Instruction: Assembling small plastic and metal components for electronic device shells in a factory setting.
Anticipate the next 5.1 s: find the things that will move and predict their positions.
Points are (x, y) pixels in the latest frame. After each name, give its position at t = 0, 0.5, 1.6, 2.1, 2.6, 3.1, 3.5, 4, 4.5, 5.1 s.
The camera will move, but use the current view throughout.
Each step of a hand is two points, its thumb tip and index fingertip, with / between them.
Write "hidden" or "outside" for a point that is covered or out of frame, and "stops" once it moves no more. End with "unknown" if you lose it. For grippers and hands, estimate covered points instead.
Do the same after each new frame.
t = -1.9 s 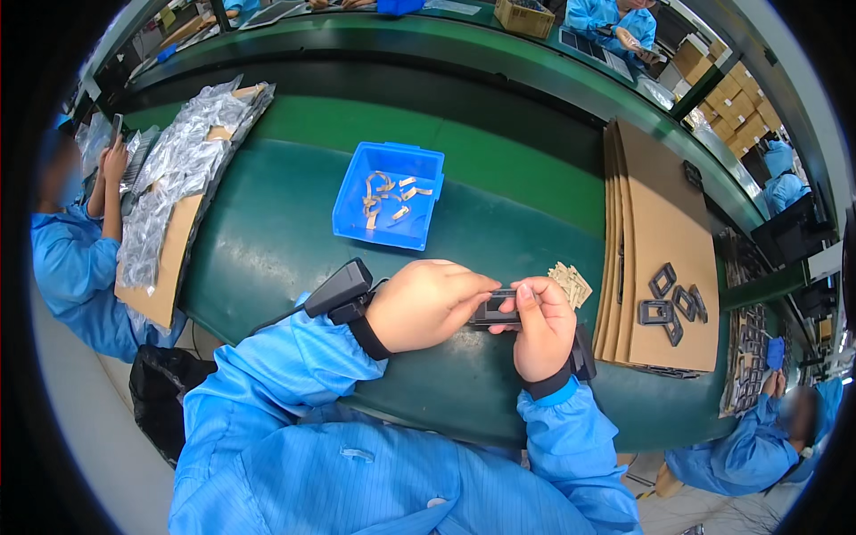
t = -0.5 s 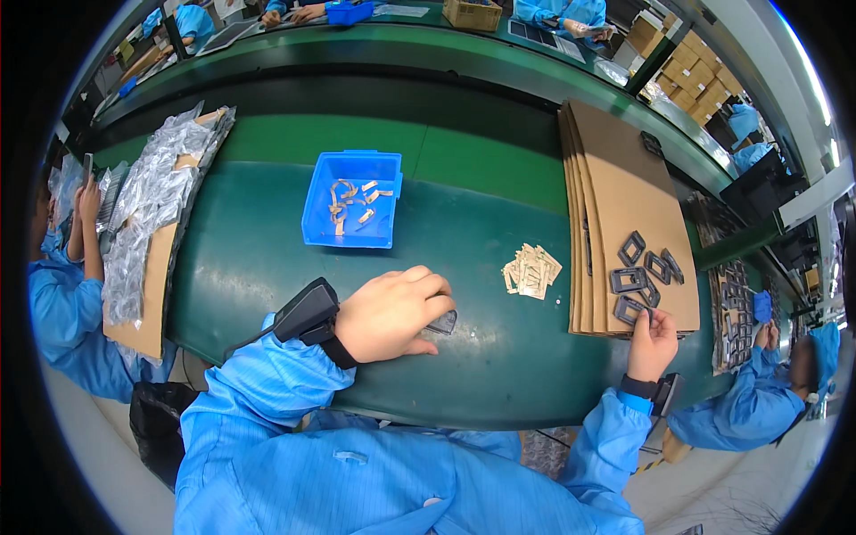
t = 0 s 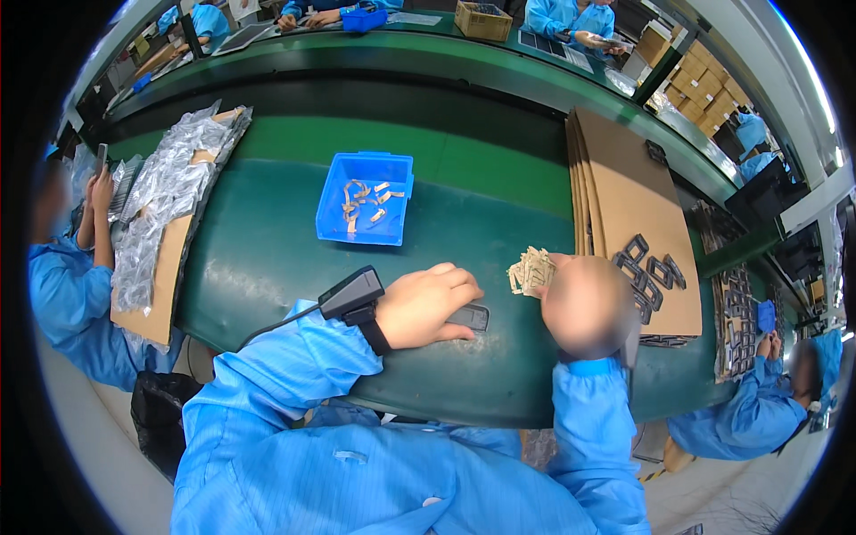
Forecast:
thin adhesive frame with tan backing: hidden (520, 283) (482, 289) (479, 298) (492, 283) (489, 267) (486, 264) (488, 268) (510, 250) (478, 311)
thin adhesive frame with tan backing: hidden (527, 267) (499, 250) stops
left hand: (470, 333)/(478, 297) (471, 284)/(473, 270) (471, 271)/(474, 260) (472, 281)/(472, 270) (438, 232)/(437, 233) (453, 273)/(455, 264) (467, 279)/(465, 268) (471, 277)/(470, 272) (420, 234)/(427, 229) (433, 326)/(448, 286)
right hand: (548, 283)/(554, 260) (539, 276)/(543, 272) (496, 275)/(486, 272) (488, 282)/(477, 282) (504, 265)/(491, 265) (486, 281)/(491, 253) (479, 284)/(485, 250) (485, 290)/(482, 283) (510, 267)/(515, 264) (494, 304)/(498, 304)

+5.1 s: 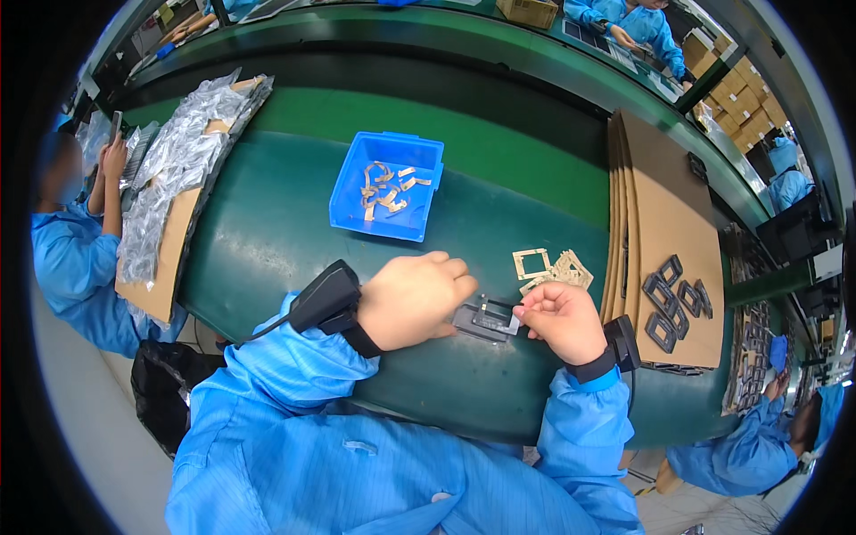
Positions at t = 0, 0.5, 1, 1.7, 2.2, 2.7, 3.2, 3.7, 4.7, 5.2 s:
black plastic device shell: (481, 324) (491, 307) (491, 303) (483, 304) (489, 303) (489, 301) (489, 303) (491, 305) (481, 307) (479, 310)
thin adhesive frame with tan backing: (496, 317) (540, 289) (566, 262) (496, 308) (495, 304) (494, 303) (494, 304) (493, 301) (485, 306) (482, 307)
left hand: (447, 328)/(468, 288) (472, 308)/(497, 279) (481, 356)/(484, 322) (468, 315)/(480, 279) (469, 325)/(478, 296) (467, 319)/(479, 288) (470, 309)/(477, 293) (472, 304)/(472, 294) (473, 316)/(472, 290) (467, 323)/(471, 295)
right hand: (514, 311)/(519, 311) (559, 285)/(562, 285) (589, 266)/(588, 267) (513, 300)/(521, 301) (510, 298)/(517, 301) (512, 297)/(518, 300) (509, 297)/(516, 301) (509, 295)/(516, 297) (502, 298)/(509, 300) (498, 299)/(506, 296)

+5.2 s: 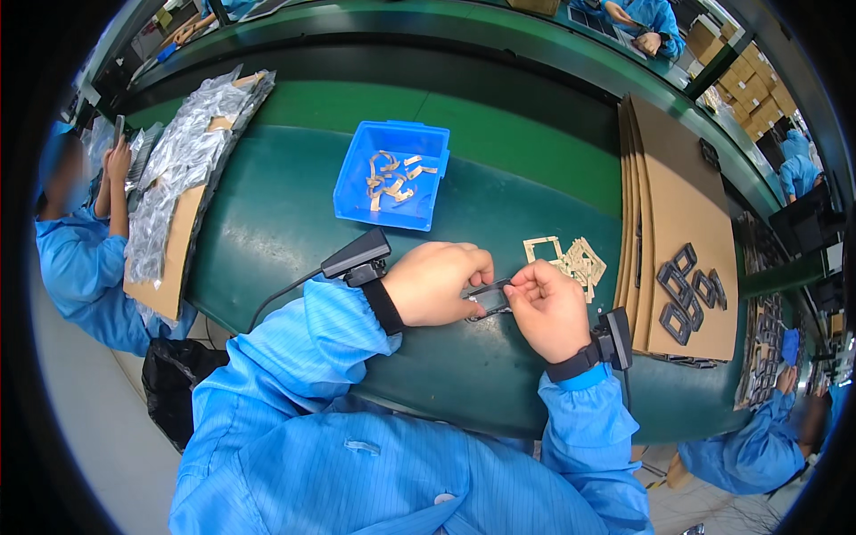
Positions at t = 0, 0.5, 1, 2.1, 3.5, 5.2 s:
black plastic device shell: (488, 301) (492, 302) (488, 310) (523, 273) (513, 265) (515, 267)
left hand: (478, 314)/(481, 285) (479, 308)/(467, 289) (489, 280)/(486, 271) (502, 266)/(508, 235) (498, 260)/(494, 248) (495, 255)/(491, 247)
right hand: (509, 289)/(517, 286) (515, 292)/(521, 291) (510, 294)/(516, 291) (527, 277)/(536, 256) (503, 310)/(527, 299) (515, 297)/(529, 259)

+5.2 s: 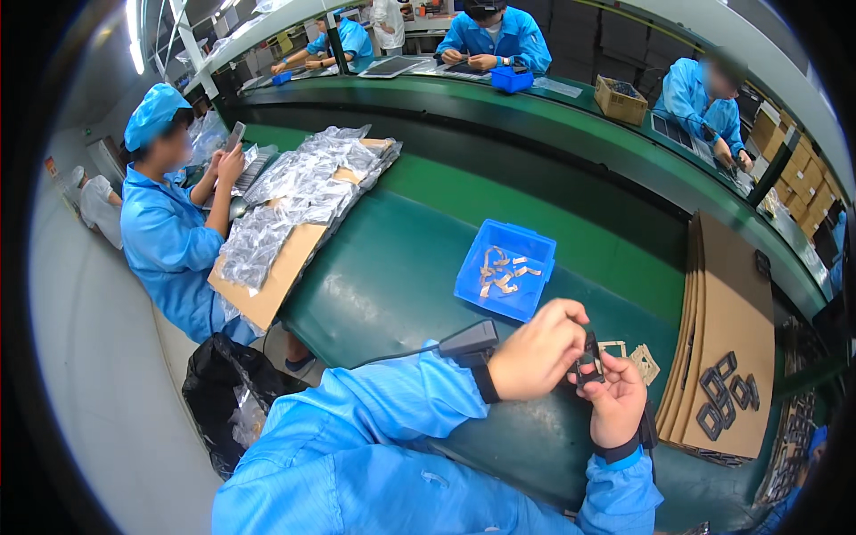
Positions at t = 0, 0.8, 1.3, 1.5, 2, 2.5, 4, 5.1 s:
black plastic device shell: (588, 361) (593, 366) (596, 377) (596, 380) (588, 385) (585, 376) (567, 385) (582, 382)
left hand: (575, 349)/(575, 343) (579, 371)/(598, 347) (587, 382)/(604, 362) (587, 383)/(601, 364) (587, 382)/(597, 372) (583, 365)/(587, 359) (571, 374)/(566, 376) (576, 392)/(591, 371)
right hand: (583, 386)/(600, 356) (609, 369)/(600, 362) (602, 378)/(604, 371) (602, 375)/(606, 371) (612, 379)/(610, 378) (621, 367)/(596, 358) (600, 365)/(580, 366) (599, 388)/(610, 382)

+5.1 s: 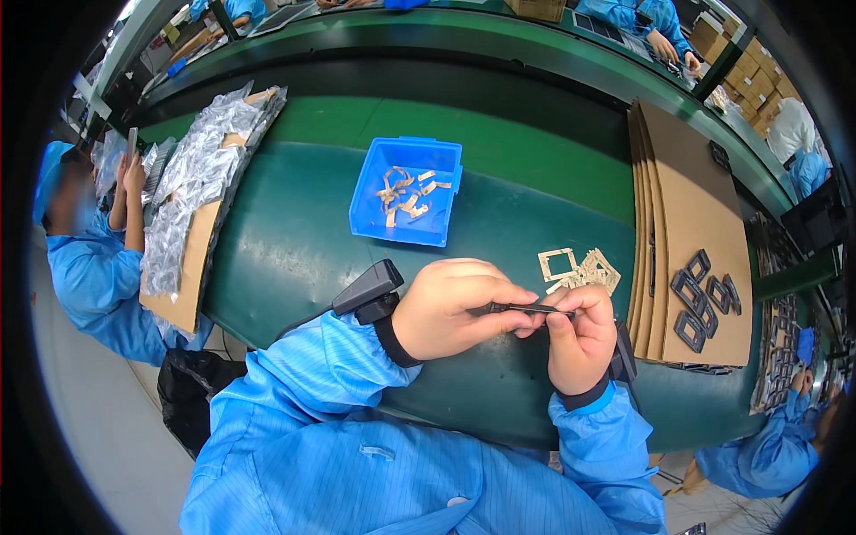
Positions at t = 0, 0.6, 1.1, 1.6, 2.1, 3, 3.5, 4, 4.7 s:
black plastic device shell: (524, 309) (571, 322) (569, 335) (568, 331) (564, 315) (565, 295) (529, 296) (525, 303) (526, 279)
tan backing paper strip: hidden hidden hidden hidden hidden hidden hidden (533, 292) (519, 277)
left hand: (520, 323)/(531, 295) (522, 361)/(550, 324) (526, 375)/(544, 342) (529, 366)/(545, 336) (526, 353)/(545, 313) (523, 319)/(528, 299) (515, 284)/(521, 274) (507, 288)/(515, 276) (509, 305)/(520, 290)
right hand: (547, 313)/(559, 304) (541, 340)/(602, 282) (541, 350)/(596, 304) (543, 340)/(592, 295) (537, 326)/(584, 272) (547, 313)/(560, 268) (557, 293)/(544, 273) (523, 320)/(531, 272) (513, 320)/(531, 272)

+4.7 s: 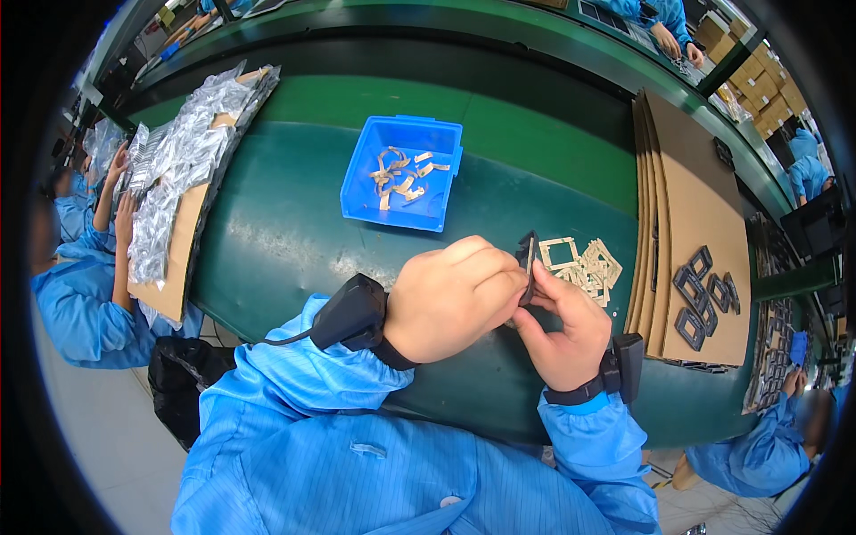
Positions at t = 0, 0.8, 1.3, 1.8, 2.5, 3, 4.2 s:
black plastic device shell: (527, 267) (514, 271) (503, 290) (521, 300) (511, 297) stops
tan backing paper strip: (520, 266) (504, 248) hidden hidden hidden hidden hidden
left hand: (508, 295)/(521, 280) (475, 245)/(477, 240) (391, 175)/(395, 167) (498, 292)/(509, 261) (500, 273)/(499, 268) stops
right hand: (511, 310)/(532, 261) (515, 308)/(526, 261) (518, 304)/(515, 275) (523, 299)/(531, 273) (524, 284)/(531, 282) stops

